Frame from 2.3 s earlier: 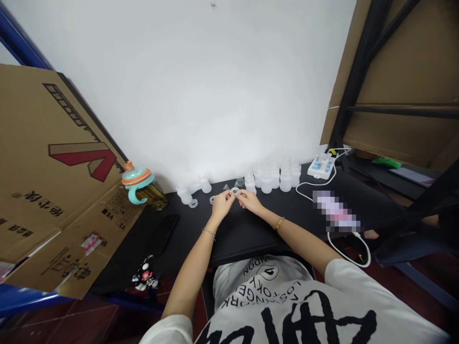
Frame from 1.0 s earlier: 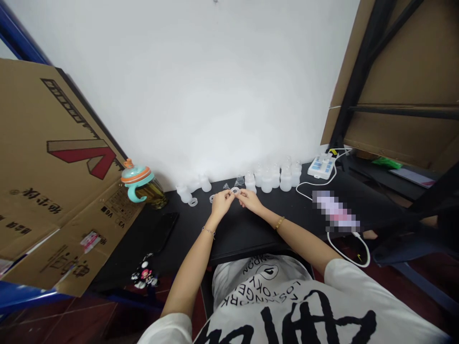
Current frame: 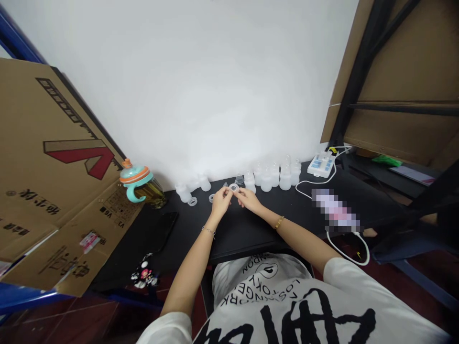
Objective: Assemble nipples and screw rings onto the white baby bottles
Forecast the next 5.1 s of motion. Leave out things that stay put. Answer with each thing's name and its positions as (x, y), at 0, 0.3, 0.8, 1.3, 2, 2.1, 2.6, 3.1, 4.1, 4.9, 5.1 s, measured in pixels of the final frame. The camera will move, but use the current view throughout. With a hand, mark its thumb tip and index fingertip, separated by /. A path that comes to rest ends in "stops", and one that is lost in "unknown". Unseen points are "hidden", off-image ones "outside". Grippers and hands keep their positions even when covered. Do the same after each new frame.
translucent screw ring with clear nipple: (234, 188) (234, 188) (235, 190) (235, 190) (235, 191) (235, 191) (236, 190) (236, 192) (236, 192) (233, 194) (233, 198)

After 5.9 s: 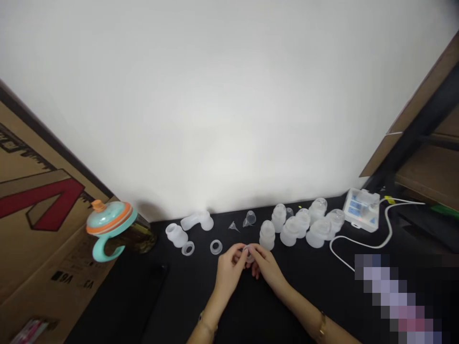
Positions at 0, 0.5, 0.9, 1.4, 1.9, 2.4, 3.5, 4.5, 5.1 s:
right hand: (248, 247)/(243, 252) (247, 246)/(244, 247) (248, 246)/(245, 242) (249, 248)/(245, 244) (249, 250)/(243, 248) (249, 249)/(244, 248) (249, 251)/(242, 252) stops

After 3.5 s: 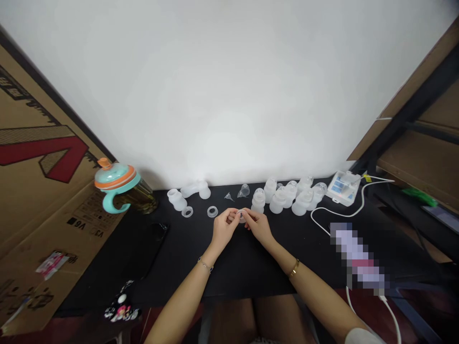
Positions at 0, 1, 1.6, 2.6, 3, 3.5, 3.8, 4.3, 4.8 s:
left hand: (240, 213)/(239, 214) (240, 213)/(239, 215) (240, 213)/(239, 216) (241, 212)/(240, 213) (240, 213)/(241, 211) (236, 213)/(238, 209) (236, 213)/(239, 208) (241, 206)/(244, 206) (241, 205)/(242, 205)
right hand: (242, 212)/(236, 214) (243, 212)/(237, 215) (242, 212)/(236, 217) (242, 210)/(237, 212) (241, 210)/(238, 210) (239, 209)/(236, 208) (240, 210)/(236, 210) (242, 206)/(236, 210) (241, 205)/(238, 205)

